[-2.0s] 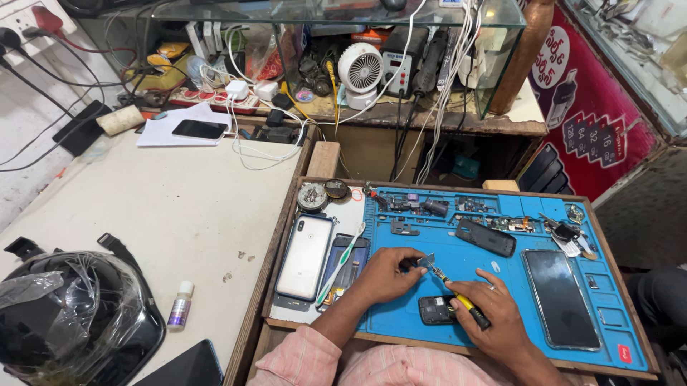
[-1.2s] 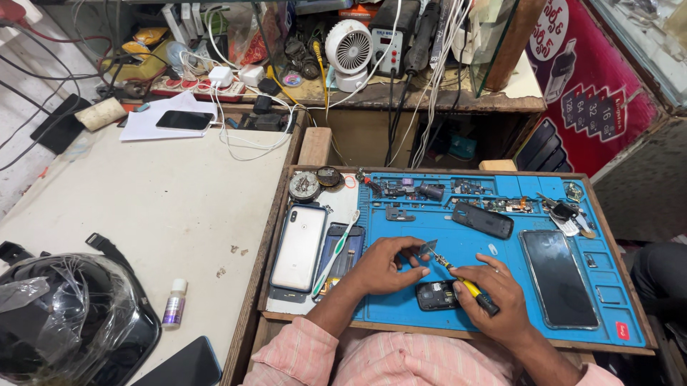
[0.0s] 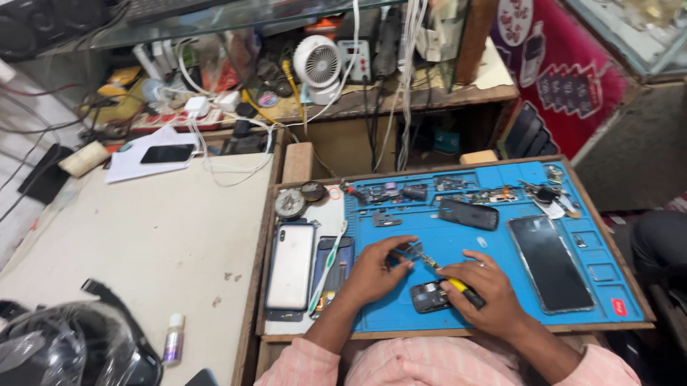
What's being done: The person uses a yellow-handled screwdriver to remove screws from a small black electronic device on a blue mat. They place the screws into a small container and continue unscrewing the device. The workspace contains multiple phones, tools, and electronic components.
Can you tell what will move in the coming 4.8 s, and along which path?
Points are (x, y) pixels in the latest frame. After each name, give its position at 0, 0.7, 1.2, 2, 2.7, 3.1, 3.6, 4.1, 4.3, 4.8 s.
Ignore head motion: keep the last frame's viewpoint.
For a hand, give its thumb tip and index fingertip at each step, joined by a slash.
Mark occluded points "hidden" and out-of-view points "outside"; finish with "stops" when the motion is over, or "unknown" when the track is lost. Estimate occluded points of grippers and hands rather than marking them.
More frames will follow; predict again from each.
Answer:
small flat gray phone component: (411, 251) (386, 253) (380, 254) (416, 268) (413, 266) stops
left hand: (410, 268)/(414, 240) (386, 265)/(385, 238) (386, 262)/(385, 234) (415, 288)/(422, 255) (416, 285)/(422, 256) (415, 283)/(423, 251) (418, 284)/(423, 247) stops

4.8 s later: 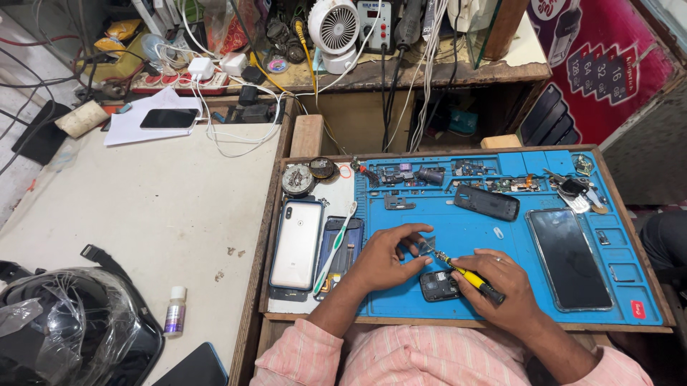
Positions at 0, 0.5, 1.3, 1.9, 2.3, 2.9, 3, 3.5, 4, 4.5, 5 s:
left hand: (427, 263)/(431, 228) (428, 266)/(430, 240) (430, 270)/(432, 240) (432, 267)/(436, 235) (431, 258)/(435, 234) (430, 258)/(430, 241) (430, 257)/(429, 242) (429, 260)/(430, 243) (428, 256)/(429, 238) (426, 251)/(432, 243) (423, 253)/(427, 239)

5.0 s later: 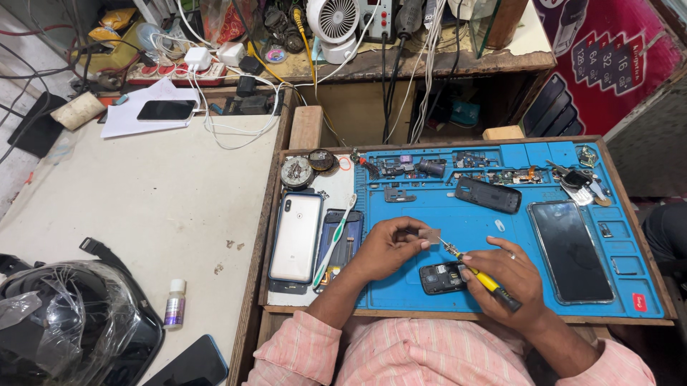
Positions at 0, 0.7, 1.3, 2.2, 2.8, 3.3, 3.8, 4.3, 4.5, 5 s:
yellow-handled screwdriver: (483, 278) (486, 272) (476, 270) (467, 271) (470, 270) (466, 270) (468, 269) (466, 275) (465, 276) (460, 278)
left hand: (424, 245)/(429, 231) (428, 250)/(431, 241) (427, 242)/(430, 233) (418, 239)/(426, 217) (418, 241)/(427, 222) (422, 242)/(429, 223) (424, 241)/(429, 225) (426, 244)/(427, 233) stops
right hand: (466, 274)/(468, 261) (473, 267)/(471, 258) (462, 272)/(461, 261) (459, 280)/(453, 259) (462, 276)/(459, 261) (458, 275)/(454, 259) (458, 275)/(457, 257) (460, 280)/(456, 264) (457, 280)/(453, 264) (451, 280)/(449, 266)

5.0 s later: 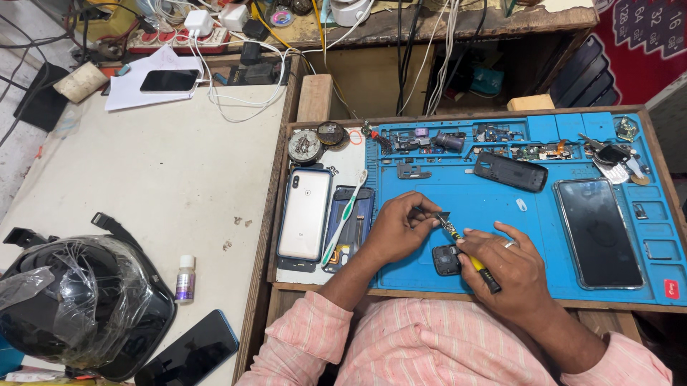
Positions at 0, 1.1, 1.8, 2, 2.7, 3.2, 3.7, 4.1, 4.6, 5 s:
left hand: (437, 223)/(438, 214) (440, 221)/(440, 203) (444, 226)/(446, 199) (444, 225)/(445, 198) (439, 220)/(440, 210) (438, 225)/(443, 210) (433, 222)/(445, 207) (437, 221)/(440, 209) stops

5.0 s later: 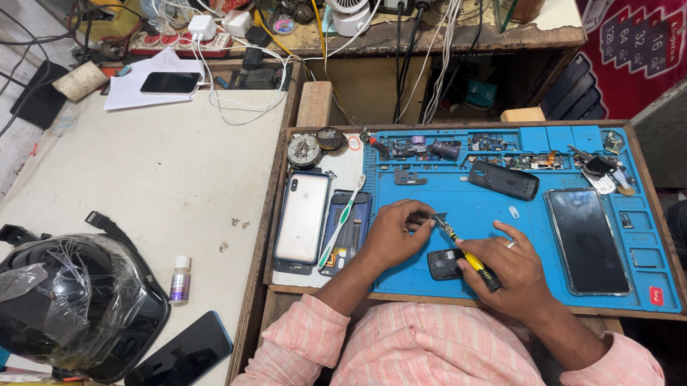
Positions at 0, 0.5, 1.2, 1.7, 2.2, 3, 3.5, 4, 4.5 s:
yellow-handled screwdriver: (469, 256) (482, 250) stops
left hand: (432, 224)/(433, 215) (435, 226)/(436, 213) (435, 233)/(439, 214) (435, 233)/(435, 218) (437, 226)/(440, 212) (436, 230)/(438, 212) (440, 228)/(444, 206) (439, 230)/(444, 207) (441, 236)/(442, 208)
right hand: (462, 263)/(461, 245) (473, 254)/(474, 239) (473, 257)/(471, 243) (468, 259)/(466, 245) (470, 261)/(467, 242) (471, 262)/(467, 240) (475, 256)/(483, 242) (477, 257)/(480, 244) (474, 258)/(479, 246)

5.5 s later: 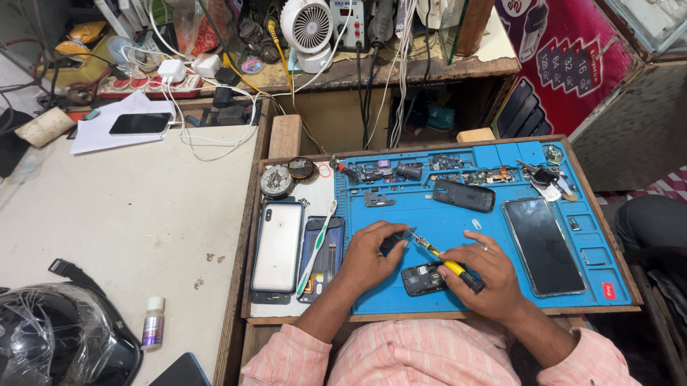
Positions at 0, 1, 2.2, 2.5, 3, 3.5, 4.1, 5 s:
right hand: (442, 271)/(445, 259) (451, 263)/(452, 253) (441, 271)/(442, 260) (443, 281)/(437, 270) (440, 274)/(441, 266) stops

